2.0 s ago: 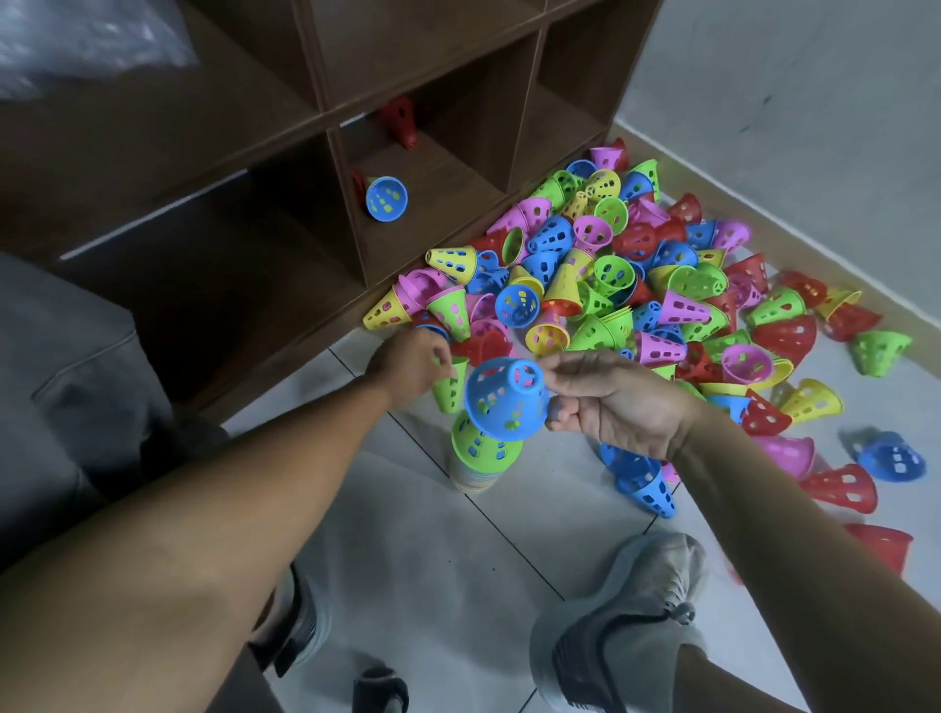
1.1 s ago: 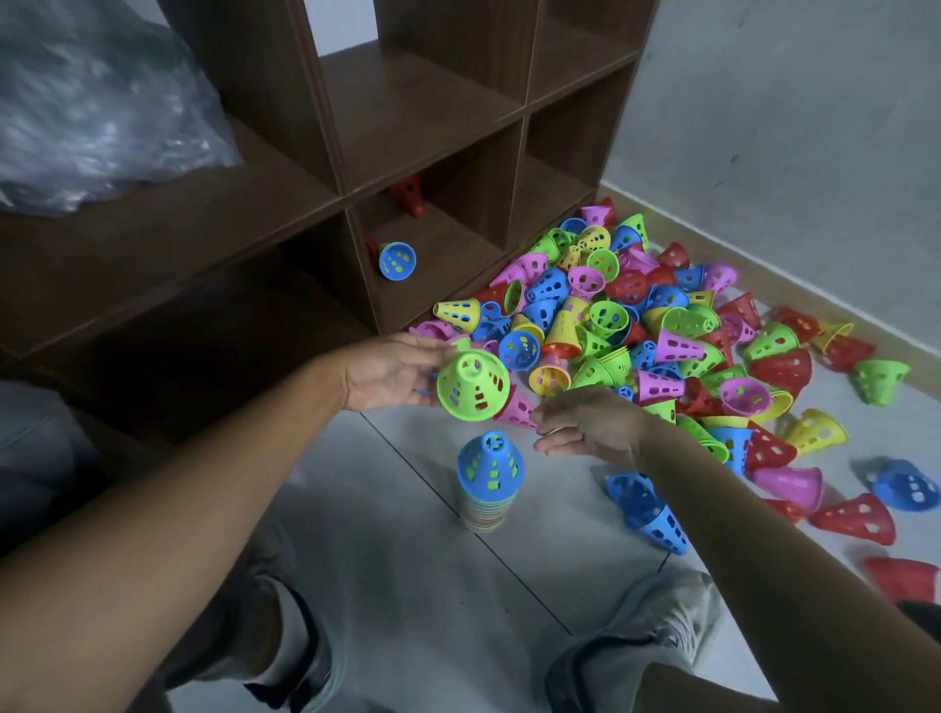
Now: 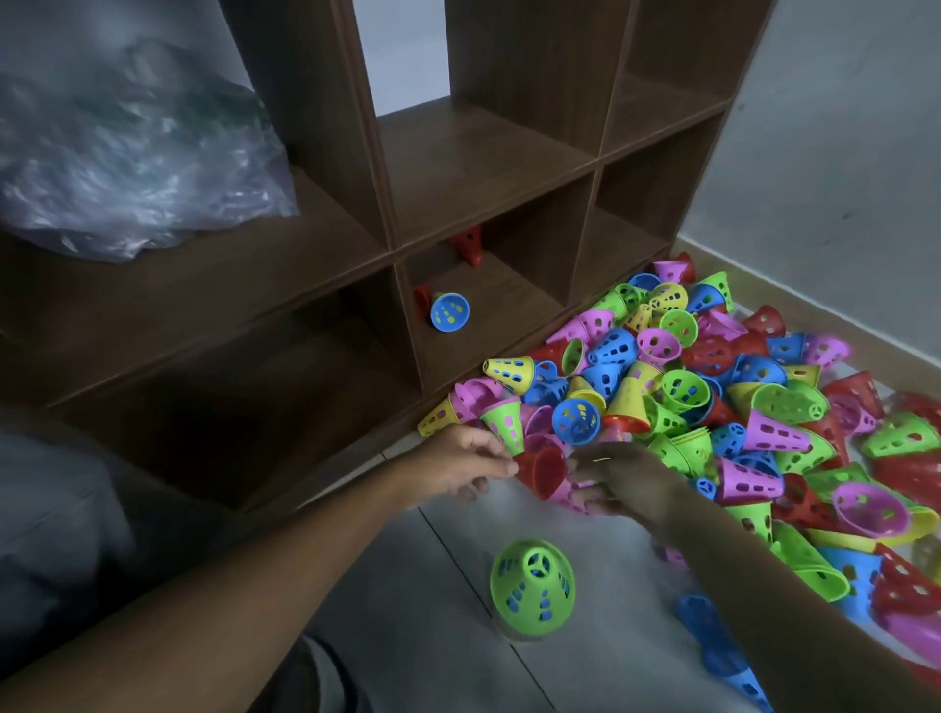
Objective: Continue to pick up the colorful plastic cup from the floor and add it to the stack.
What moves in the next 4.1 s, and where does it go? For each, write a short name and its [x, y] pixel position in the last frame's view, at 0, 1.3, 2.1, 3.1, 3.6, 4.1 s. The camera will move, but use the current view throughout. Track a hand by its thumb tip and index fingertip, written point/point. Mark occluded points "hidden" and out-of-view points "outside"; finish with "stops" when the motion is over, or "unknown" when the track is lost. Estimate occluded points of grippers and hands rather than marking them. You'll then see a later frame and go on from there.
yellow cup with blue cup nested inside: [448, 312] [453, 305] [499, 341] [494, 395] [533, 458] [531, 560]
blue perforated cup: [575, 420] [573, 411] [583, 384] [547, 571] [543, 682] [543, 682]
left hand: [517, 470]/[510, 468] [469, 331]/[436, 309] [490, 354]/[483, 330] [464, 390]/[448, 410] [500, 439]/[491, 462] [511, 530]/[501, 545]
right hand: [573, 474]/[569, 467] [571, 445]/[578, 413] [597, 409]/[607, 400] [585, 512]/[611, 558] [581, 553]/[582, 582] [608, 510]/[600, 532]

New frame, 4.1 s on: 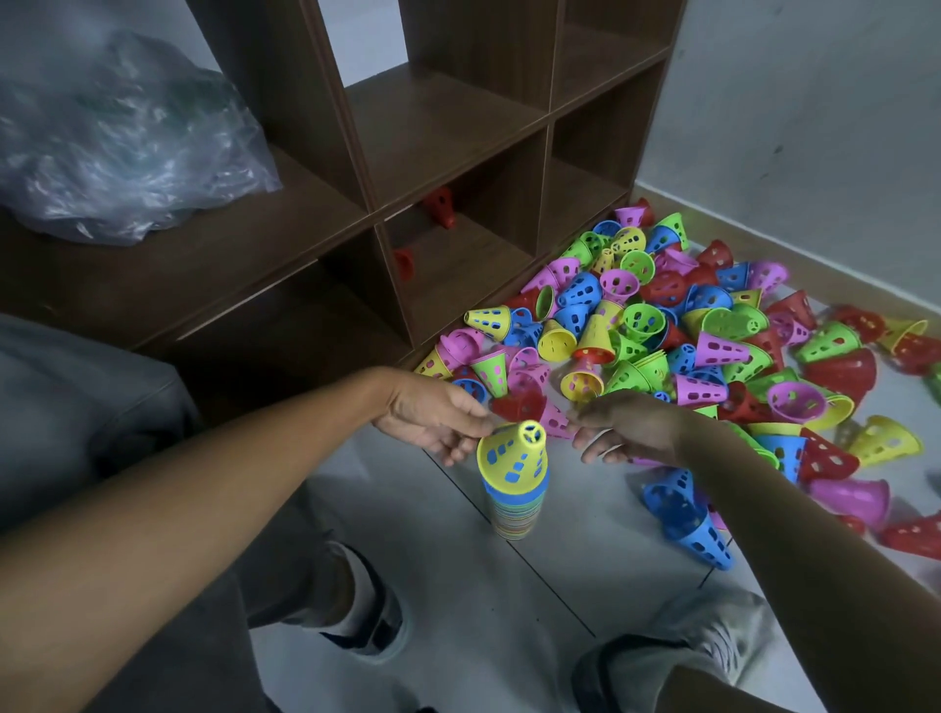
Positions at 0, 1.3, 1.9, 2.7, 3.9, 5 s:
yellow cup with blue cup nested inside: [513, 457] [513, 494] stops
pink perforated cup: [528, 373] [528, 373] [528, 373] [551, 365] [538, 325] [509, 448]
red perforated cup: [403, 265] [403, 265] [403, 265] [413, 259] [473, 298] [504, 355]
left hand: [494, 432]/[487, 443] [463, 307]/[445, 273] [456, 282]/[424, 256] [452, 277]/[435, 255] [460, 292]/[464, 282] [499, 311]/[509, 344]
right hand: [573, 413]/[568, 432] [537, 399]/[530, 386] [526, 394]/[522, 365] [564, 375]/[561, 358] [569, 319]/[565, 356] [544, 431]/[558, 471]

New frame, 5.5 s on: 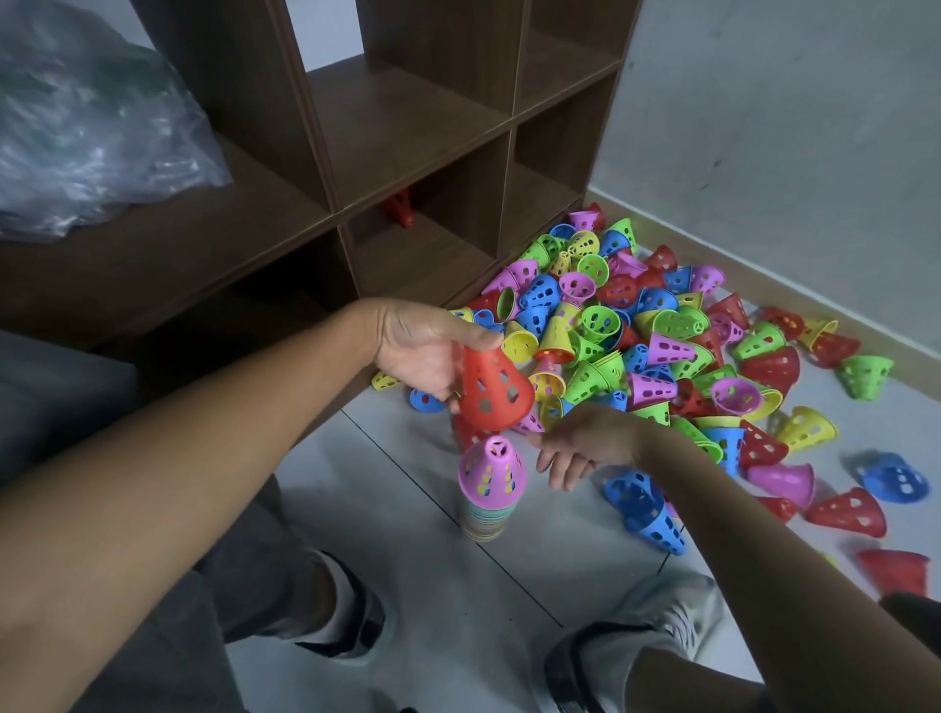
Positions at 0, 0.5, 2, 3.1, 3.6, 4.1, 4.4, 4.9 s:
red perforated cup: [484, 406] [496, 457] [487, 477] stops
red perforated cup: [398, 207] [398, 207] [398, 207] [411, 193] [415, 214] [451, 250] [464, 272] [467, 290]
pink perforated cup: [529, 422] [529, 422] [511, 415] [513, 330] [518, 326] [524, 319] [539, 330] [541, 337]
right hand: [530, 436]/[540, 469] [543, 443]/[546, 460] [512, 401]/[505, 373] [527, 314]/[532, 325] [531, 303]/[535, 324] [543, 306]/[547, 317] [565, 314]/[563, 325] [566, 336]/[542, 340]

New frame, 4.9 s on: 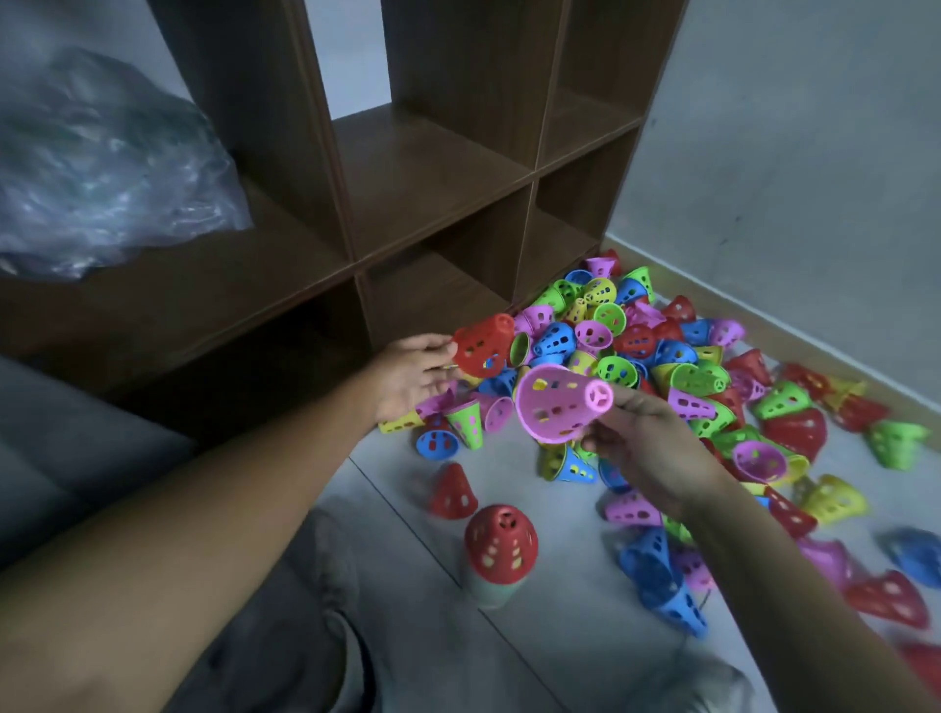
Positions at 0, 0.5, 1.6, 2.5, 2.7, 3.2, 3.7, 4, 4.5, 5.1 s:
red perforated cup: [484, 345] [489, 415] [503, 549] [503, 549] [503, 549] [503, 549] [503, 549] hidden hidden hidden
pink perforated cup: [562, 403] [507, 523] hidden hidden hidden hidden hidden hidden hidden hidden
red perforated cup: [451, 492] [451, 492] [451, 492] [451, 472] [458, 468] [468, 441] [470, 415] [487, 442] [521, 512] [505, 544]
blue perforated cup: [648, 560] [648, 560] [648, 560] [630, 527] [609, 491] [522, 428] [506, 538] [508, 576] [508, 576] hidden
blue perforated cup: [676, 606] [676, 606] [676, 606] [676, 606] [676, 606] [676, 606] [676, 606] [676, 606] [676, 606] [659, 580]
left hand: [459, 352]/[461, 345] [456, 432]/[475, 421] [479, 485]/[476, 492] [449, 474]/[450, 472] [445, 452]/[444, 458] [465, 414]/[470, 440] [456, 371]/[501, 416] [481, 398]/[517, 434] [518, 478]/[531, 494] [490, 469]/[490, 461]
right hand: [588, 405]/[562, 408] [539, 501]/[530, 511] [634, 542]/[640, 531] [644, 515]/[640, 517] [634, 488]/[627, 491] [559, 439]/[553, 426] [543, 515]/[531, 494] [571, 512]/[565, 495] [661, 568]/[669, 557] [639, 585]/[652, 592]

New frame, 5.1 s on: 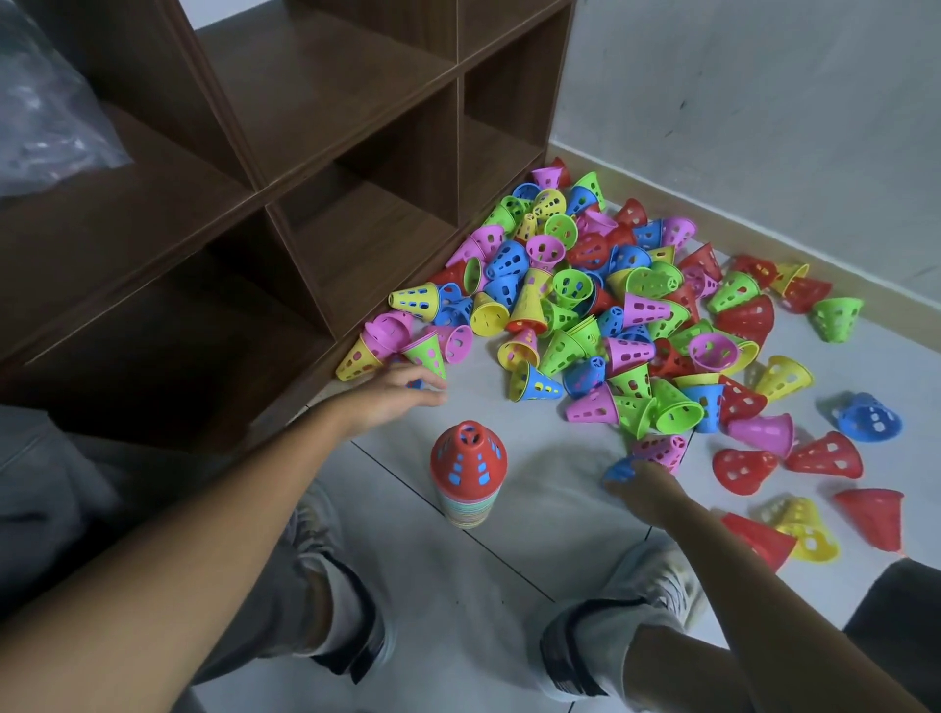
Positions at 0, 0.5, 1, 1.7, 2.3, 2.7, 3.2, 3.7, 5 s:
blue perforated cup: [622, 472] [562, 442] [528, 386] [497, 324] [459, 434] [443, 515] [443, 515] hidden hidden
green cup with pink cup nested inside: [426, 354] [426, 355] [425, 356] [449, 291] [447, 298] [448, 393] [462, 450] [467, 461] [467, 461]
left hand: [449, 394]/[449, 388] [424, 383]/[418, 360] [417, 365]/[418, 359] [425, 294]/[418, 285] [420, 307]/[440, 289] [423, 383]/[463, 364] [438, 434]/[453, 418] [409, 404]/[406, 401] [390, 393]/[392, 389]
right hand: [605, 480]/[618, 484] [574, 461]/[577, 438] [558, 388]/[554, 399] [548, 325]/[519, 370] [508, 409]/[510, 450] [510, 403]/[513, 445] [551, 398]/[541, 420] [536, 407]/[534, 410] [544, 401]/[547, 384]

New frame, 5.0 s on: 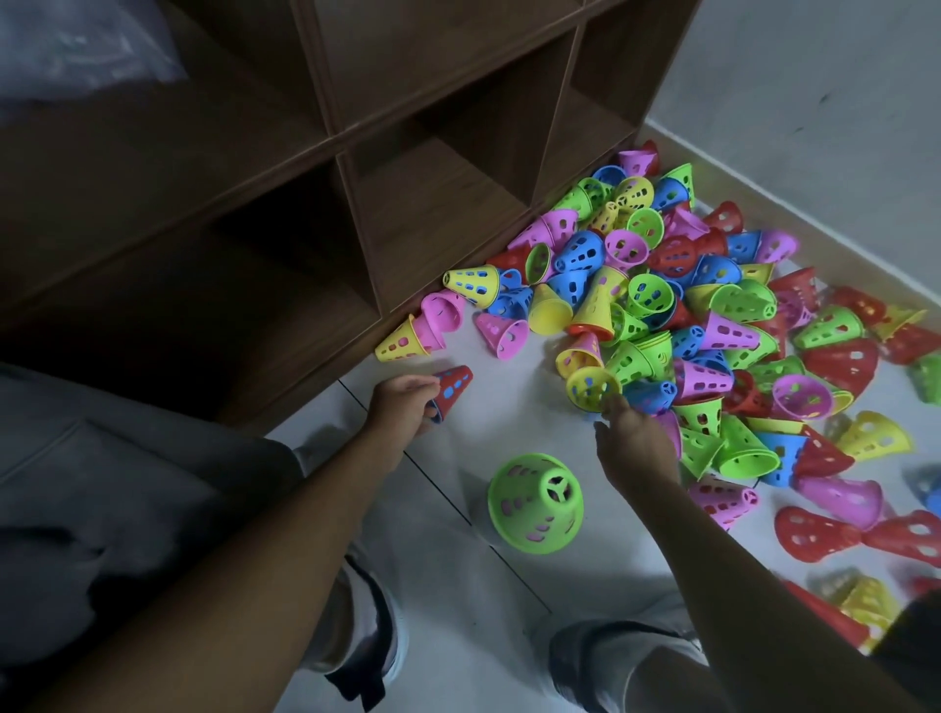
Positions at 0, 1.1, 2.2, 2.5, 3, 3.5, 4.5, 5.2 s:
red cup with blue cup nested inside: [448, 391] [479, 326] [528, 332] [537, 352] [546, 425] [538, 481] [517, 522] [517, 522]
blue cup with yellow cup nested inside: [593, 390] [612, 404] [600, 590] [576, 682] [576, 682] [576, 682] hidden hidden
left hand: [436, 387]/[437, 382] [450, 359]/[452, 342] [483, 351]/[499, 347] [497, 369]/[508, 352] [517, 419]/[542, 396] [531, 436]/[538, 442] [469, 369]/[459, 341] [480, 294]/[491, 261]
right hand: [606, 424]/[611, 404] [645, 366]/[630, 392] [606, 463]/[629, 497] [591, 468]/[608, 493] [619, 434]/[612, 446] [620, 433]/[612, 441] [628, 390]/[650, 359] [665, 345]/[662, 313]

